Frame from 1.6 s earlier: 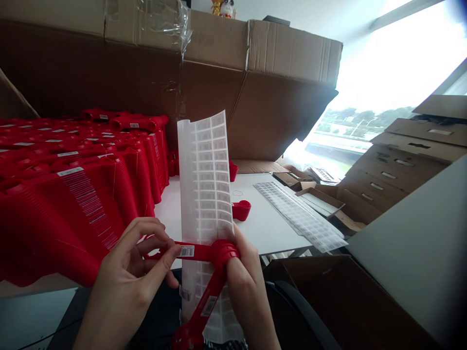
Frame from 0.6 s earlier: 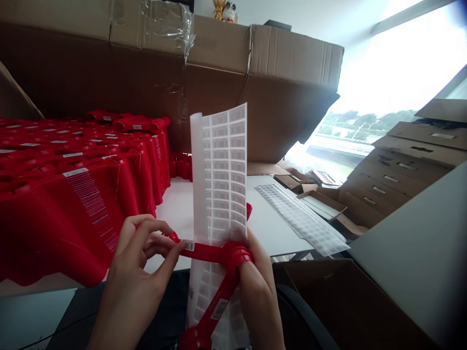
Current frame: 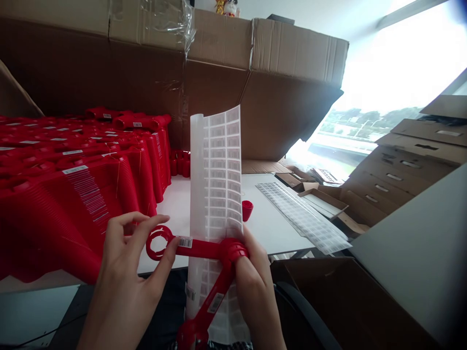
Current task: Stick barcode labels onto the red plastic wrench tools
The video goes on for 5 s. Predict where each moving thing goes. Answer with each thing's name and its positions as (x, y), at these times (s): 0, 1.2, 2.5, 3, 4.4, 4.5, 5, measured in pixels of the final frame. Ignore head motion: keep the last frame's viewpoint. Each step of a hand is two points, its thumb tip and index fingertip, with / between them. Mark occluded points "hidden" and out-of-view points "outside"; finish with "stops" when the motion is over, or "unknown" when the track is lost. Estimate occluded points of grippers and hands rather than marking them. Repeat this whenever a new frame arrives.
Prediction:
white barcode label sheet: (217, 218) (219, 215) (213, 214) (213, 212) (239, 196) stops
barcode label: (185, 242) hidden (193, 253) (194, 252) (197, 241) stops
left hand: (175, 235)/(171, 219) (179, 247)/(176, 252) (199, 245)/(186, 251) (201, 245)/(187, 253) (203, 236)/(169, 215) (202, 235)/(167, 215) (176, 219)/(167, 216)
right hand: (228, 242)/(225, 244) (233, 240)/(225, 243) (227, 254)/(223, 253) (227, 256)/(221, 250) (231, 244)/(230, 221) (230, 246)/(228, 224) (232, 242)/(230, 219)

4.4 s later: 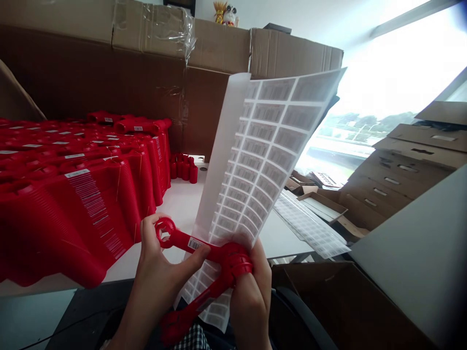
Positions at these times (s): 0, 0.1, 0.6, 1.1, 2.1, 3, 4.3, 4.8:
white barcode label sheet: (237, 199) (237, 199) (235, 201) (229, 223) (230, 223) (258, 210) (257, 201) (247, 207)
bunch of red plastic wrenches: (225, 269) (225, 269) (225, 267) (233, 257) (231, 260) (244, 262) (242, 261) (239, 261)
barcode label: (196, 244) (195, 245) (196, 244) (213, 242) (223, 258) (236, 274) (232, 272) (231, 274)
barcode label: hidden hidden hidden hidden hidden (213, 262) (211, 258) (208, 271)
barcode label: hidden hidden hidden hidden hidden hidden (192, 282) (184, 306)
barcode label: hidden hidden hidden hidden hidden hidden (177, 303) (163, 331)
left hand: (202, 240)/(168, 218) (201, 238)/(167, 218) (175, 222)/(167, 219) (179, 232)/(167, 221) (180, 255)/(163, 232) (208, 256)/(207, 259) (209, 250)/(205, 256) (207, 264)/(196, 276)
right hand: (229, 247)/(229, 225) (229, 250)/(227, 227) (230, 245)/(229, 223) (238, 231)/(226, 223) (238, 229)/(228, 219) (255, 230)/(249, 213) (255, 233)/(248, 224) (249, 234)/(243, 214)

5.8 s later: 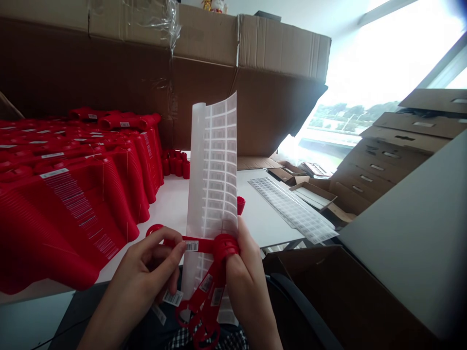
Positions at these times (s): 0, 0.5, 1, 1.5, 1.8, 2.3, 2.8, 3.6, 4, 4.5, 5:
white barcode label sheet: (212, 207) (212, 207) (211, 207) (211, 207) (211, 207) (202, 208) (217, 212) (221, 212) (221, 211) (231, 208) (225, 211)
bunch of red plastic wrenches: (216, 264) (217, 265) (216, 266) (216, 266) (217, 266) (209, 269) (220, 262) (228, 270) (227, 267) (228, 257) (227, 258)
barcode label: (207, 283) (206, 284) (205, 286) (205, 286) (206, 286) (198, 290) (212, 280) (221, 304) (217, 299) (224, 275) hidden
barcode label: (191, 246) (191, 246) (191, 245) (191, 246) (191, 246) (190, 244) (196, 242) (197, 256) (195, 255) (210, 246) (219, 281)
barcode label: (173, 297) (172, 297) (173, 295) (172, 295) (173, 295) (173, 280) (157, 257) (162, 210) (154, 213) (177, 221) (167, 230)
barcode label: (159, 313) (158, 312) (159, 310) (159, 309) (159, 309) (164, 295) hidden hidden hidden hidden hidden
left hand: (191, 238)/(184, 249) (190, 237)/(185, 249) (191, 238)/(186, 250) (191, 238)/(186, 253) (190, 237)/(187, 251) (194, 236)/(177, 254) (130, 249)/(106, 241) (181, 245)/(152, 208) (190, 247)/(155, 208) (157, 233)/(171, 229) (157, 221)/(159, 226)
right hand: (222, 237)/(219, 240) (222, 237)/(220, 241) (220, 238)/(216, 241) (220, 237)/(219, 242) (221, 238)/(219, 243) (219, 251)/(211, 242) (227, 234)/(224, 236) (228, 239)/(218, 210) (228, 236)/(221, 209) (236, 228)/(225, 209) (232, 233)/(222, 212)

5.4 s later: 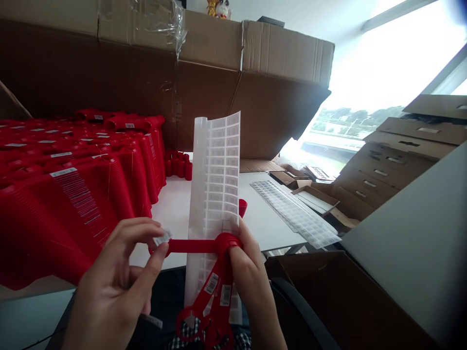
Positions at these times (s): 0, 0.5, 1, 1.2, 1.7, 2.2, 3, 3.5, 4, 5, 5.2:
white barcode label sheet: (215, 216) (209, 219) (210, 220) (210, 220) (208, 220) (214, 215) (217, 221) (217, 222) (212, 220) (195, 227) (195, 227)
bunch of red plastic wrenches: (221, 262) (217, 269) (219, 270) (218, 270) (217, 273) (217, 265) (223, 257) (226, 259) (218, 258) (205, 273) (205, 273)
barcode label: (212, 284) (210, 294) (211, 295) (210, 296) (208, 300) (202, 288) (216, 283) hidden hidden hidden hidden
barcode label: (162, 237) (189, 255) (191, 258) (191, 259) (188, 259) (189, 241) (199, 242) (217, 286) (207, 275) (194, 295) (194, 295)
barcode label: (153, 321) hidden hidden hidden (167, 314) hidden hidden hidden (166, 245) (178, 256) (178, 256)
left hand: (168, 238)/(160, 228) (188, 256)/(183, 244) (191, 258)/(185, 251) (192, 256)/(185, 249) (189, 254)/(182, 244) (191, 231)/(159, 213) (154, 221)/(162, 227) (155, 235)/(163, 239) (161, 242)/(151, 235) (176, 244)/(168, 254) (176, 245)/(169, 253)
right hand: (224, 236)/(215, 225) (221, 243)/(208, 223) (222, 244)/(209, 227) (221, 243)/(208, 225) (220, 243)/(208, 216) (219, 241)/(212, 215) (226, 235)/(216, 210) (227, 234)/(218, 211) (222, 233)/(215, 215) (212, 249)/(203, 238) (212, 249)/(203, 237)

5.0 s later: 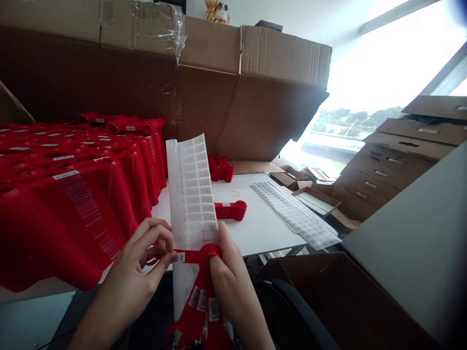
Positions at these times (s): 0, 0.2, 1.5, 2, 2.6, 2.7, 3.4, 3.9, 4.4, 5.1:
white barcode label sheet: (195, 228) (195, 228) (209, 219) (222, 220) (182, 216) (181, 218) (176, 222) stops
bunch of red plastic wrenches: (204, 274) (204, 274) (212, 266) (229, 256) (240, 223) (231, 227) (212, 241) (209, 239) (210, 245) (212, 238)
barcode label: (194, 297) (194, 296) (196, 288) (220, 272) hidden hidden hidden hidden hidden hidden
barcode label: (178, 258) (178, 258) (185, 242) (207, 238) (244, 208) (233, 213) (214, 237) (212, 235) (213, 240) hidden
left hand: (176, 245)/(168, 255) (176, 246)/(169, 255) (196, 232)/(174, 218) (200, 241)/(180, 216) (167, 215)/(169, 213) (169, 212)/(172, 211) (196, 232)/(193, 234) (193, 233)/(192, 237) (193, 239)/(191, 238) (206, 244)/(211, 237)
right hand: (212, 250)/(203, 240) (212, 251)/(203, 239) (216, 244)/(210, 221) (232, 229)/(224, 208) (256, 220)/(255, 218) (247, 222)/(243, 218) (232, 241)/(227, 236) (232, 243)/(225, 234) (232, 241)/(226, 236) (232, 235)/(227, 231)

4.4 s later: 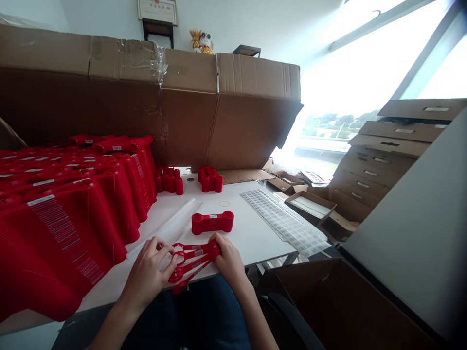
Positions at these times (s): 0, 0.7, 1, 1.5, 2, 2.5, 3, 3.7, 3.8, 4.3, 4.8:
bunch of red plastic wrenches: (195, 259) (197, 251) (197, 256) (197, 258) (199, 263) (213, 210) (212, 214) hidden hidden hidden hidden
left hand: (176, 253)/(175, 253) (190, 258)/(195, 250) (190, 258)/(193, 255) (193, 259)/(195, 260) (200, 259)/(198, 267) (197, 201)/(193, 197) (205, 222)/(206, 211) (208, 220)/(208, 204) (207, 219)/(208, 205) (215, 204)/(215, 198) (219, 205)/(219, 209)
right hand: (218, 252)/(212, 248) (218, 247)/(212, 243) (220, 262)/(207, 239) (201, 262)/(198, 257) (204, 262)/(197, 257) (221, 215)/(218, 214) (216, 218)/(215, 214) (225, 207)/(225, 205) (225, 208)/(225, 206) (226, 208)/(226, 207) (228, 194)/(229, 199)

